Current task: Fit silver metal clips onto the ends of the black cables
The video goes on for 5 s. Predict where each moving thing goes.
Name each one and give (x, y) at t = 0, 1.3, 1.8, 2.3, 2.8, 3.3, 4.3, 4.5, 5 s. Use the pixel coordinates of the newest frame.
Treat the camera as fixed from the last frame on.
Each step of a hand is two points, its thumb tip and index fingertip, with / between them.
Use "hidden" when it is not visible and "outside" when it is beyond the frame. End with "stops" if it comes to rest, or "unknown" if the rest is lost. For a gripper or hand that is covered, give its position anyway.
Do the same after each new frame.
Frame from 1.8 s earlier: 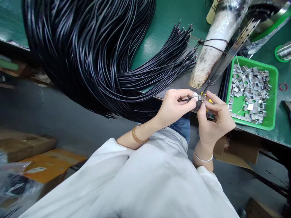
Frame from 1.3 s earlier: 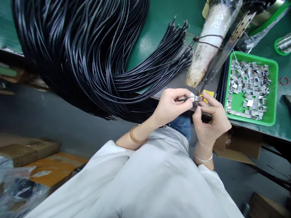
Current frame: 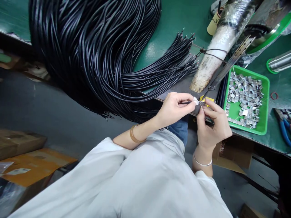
black cable: (186, 102) (187, 113) (184, 127) hidden hidden hidden hidden hidden hidden
silver metal clip: (202, 104) (205, 115) (197, 131) hidden hidden hidden hidden hidden hidden
black cable: hidden hidden hidden (162, 90) (187, 124) (187, 107) (192, 111) (188, 114) (186, 112)
silver metal clip: hidden hidden hidden hidden hidden (230, 118) (201, 106) stops
left hand: (198, 103)/(197, 108) (201, 118)/(197, 117) (192, 124)/(196, 125) (165, 90)/(171, 87) (191, 129)/(196, 127) (198, 110)/(197, 113) (198, 112)/(197, 116) (202, 114)/(199, 117) (198, 113)/(199, 115)
right hand: (201, 111)/(202, 110) (210, 110)/(212, 111) (231, 115)/(236, 113) unknown

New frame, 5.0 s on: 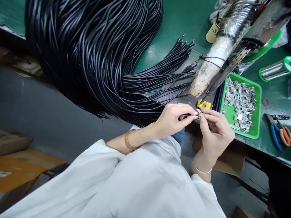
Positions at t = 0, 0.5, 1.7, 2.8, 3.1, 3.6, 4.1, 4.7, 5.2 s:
black cable: (185, 116) (187, 119) (184, 105) (185, 106) (185, 107) (185, 107) (185, 105) (187, 105) (186, 109)
silver metal clip: (199, 111) (199, 112) (202, 106) (202, 105) (200, 107) (202, 107) (201, 105) (202, 106) (202, 111)
left hand: (196, 117)/(196, 119) (203, 120)/(195, 121) (199, 108)/(197, 108) (198, 107)/(197, 108) (198, 111)/(197, 111) (197, 108)/(195, 112) (197, 108)/(197, 109) (197, 109)/(198, 110) (197, 113)/(195, 113)

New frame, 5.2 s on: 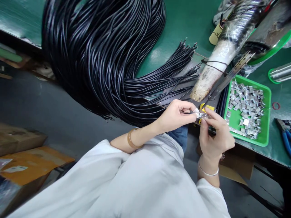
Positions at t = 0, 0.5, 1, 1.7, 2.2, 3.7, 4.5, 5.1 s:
black cable: (188, 113) (186, 120) (185, 111) (185, 110) (185, 111) hidden hidden hidden
black cable: hidden hidden hidden hidden hidden hidden (155, 97) (171, 107)
left hand: (199, 118)/(197, 118) (198, 123)/(199, 123) (196, 111)/(196, 116) (199, 112)/(197, 116) (198, 111)/(197, 116) (180, 126)/(180, 126) (166, 95)/(167, 96) (185, 157)/(185, 161)
right hand: (200, 120)/(203, 120) (213, 121)/(216, 119) (203, 122)/(208, 117) (211, 125)/(213, 124) (203, 118)/(207, 118) unknown

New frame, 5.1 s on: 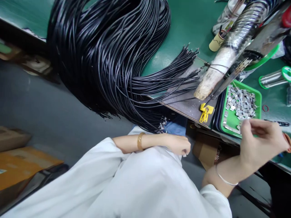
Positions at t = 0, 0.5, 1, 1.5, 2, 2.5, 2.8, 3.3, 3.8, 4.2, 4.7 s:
black cable: (175, 105) (188, 113) (189, 117) (188, 117) (188, 115) (190, 122) (191, 118) (187, 113) (188, 109) (190, 107) (190, 107)
silver metal clip: hidden (209, 117) (204, 113) (203, 113) (202, 112) (202, 114) (204, 114) (203, 116) (205, 112) (205, 108) (206, 109)
left hand: (185, 155)/(186, 158) (204, 117)/(197, 117) (203, 122)/(201, 121) (204, 122)/(202, 121) (202, 119)/(201, 120) (202, 122)/(198, 126) (209, 123)/(199, 124) (202, 119)/(200, 118) (201, 113)/(200, 115) (201, 109)/(201, 111) (201, 110)/(202, 112)
right hand: (243, 122)/(249, 124) (210, 121)/(212, 120) (205, 119)/(206, 117) (205, 119)/(205, 117) (204, 118)/(204, 116) (203, 122)/(204, 121) (206, 122)/(206, 121) (206, 123)/(209, 122) (202, 120)/(204, 122) (203, 115)/(205, 114) (203, 114)/(206, 113)

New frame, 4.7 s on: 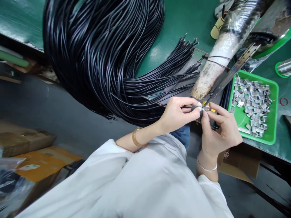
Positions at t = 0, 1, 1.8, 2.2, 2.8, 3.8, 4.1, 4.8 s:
black cable: (189, 107) (186, 111) (185, 109) (185, 111) (185, 111) (185, 109) (186, 118) (179, 139)
silver metal clip: (206, 108) (204, 112) (202, 106) (205, 114) (204, 113) (202, 110) (204, 118) (190, 143)
left hand: (200, 111)/(202, 112) (199, 114)/(200, 115) (194, 109)/(198, 112) (198, 117)/(200, 117) (200, 116)/(198, 116) (196, 111)/(198, 111) (199, 121)/(197, 123) (192, 132)/(192, 131)
right hand: (203, 114)/(206, 113) (203, 117)/(205, 116) (200, 115)/(202, 114) (206, 117)/(208, 116) (229, 125)/(243, 121) (201, 118)/(204, 119) unknown

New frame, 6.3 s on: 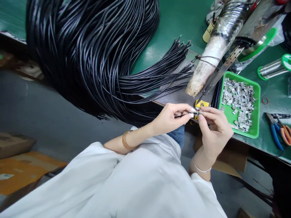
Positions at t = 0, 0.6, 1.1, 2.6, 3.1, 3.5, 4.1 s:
black cable: (182, 114) (185, 118) (183, 114) (182, 107) stops
left hand: (192, 117)/(195, 115) (192, 118)/(194, 119) (197, 115)/(191, 114) (193, 108)/(193, 112) (193, 105)/(195, 108) stops

